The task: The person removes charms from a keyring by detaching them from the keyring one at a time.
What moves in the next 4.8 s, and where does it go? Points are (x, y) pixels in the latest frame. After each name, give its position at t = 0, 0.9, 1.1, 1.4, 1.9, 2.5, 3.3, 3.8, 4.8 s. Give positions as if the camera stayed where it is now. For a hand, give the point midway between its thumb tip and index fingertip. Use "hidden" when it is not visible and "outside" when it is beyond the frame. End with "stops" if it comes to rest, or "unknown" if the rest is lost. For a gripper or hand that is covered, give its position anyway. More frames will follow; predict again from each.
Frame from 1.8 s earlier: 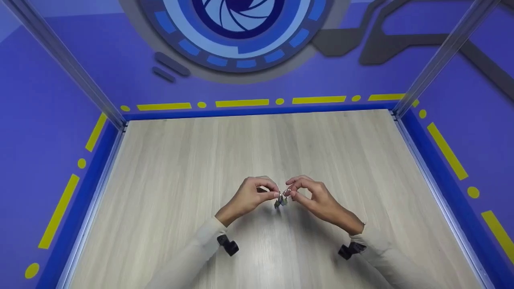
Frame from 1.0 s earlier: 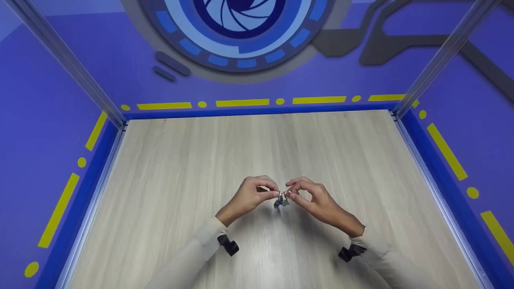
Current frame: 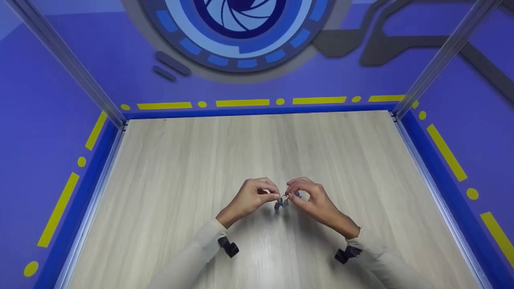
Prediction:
light blue and yellow charm: (285, 204) (311, 204) (313, 202) (309, 197) (308, 198) (308, 198) hidden hidden hidden
right hand: (292, 199) (317, 201) (317, 197) (314, 192) (312, 187) (309, 188) (287, 197) (282, 199) (288, 197)

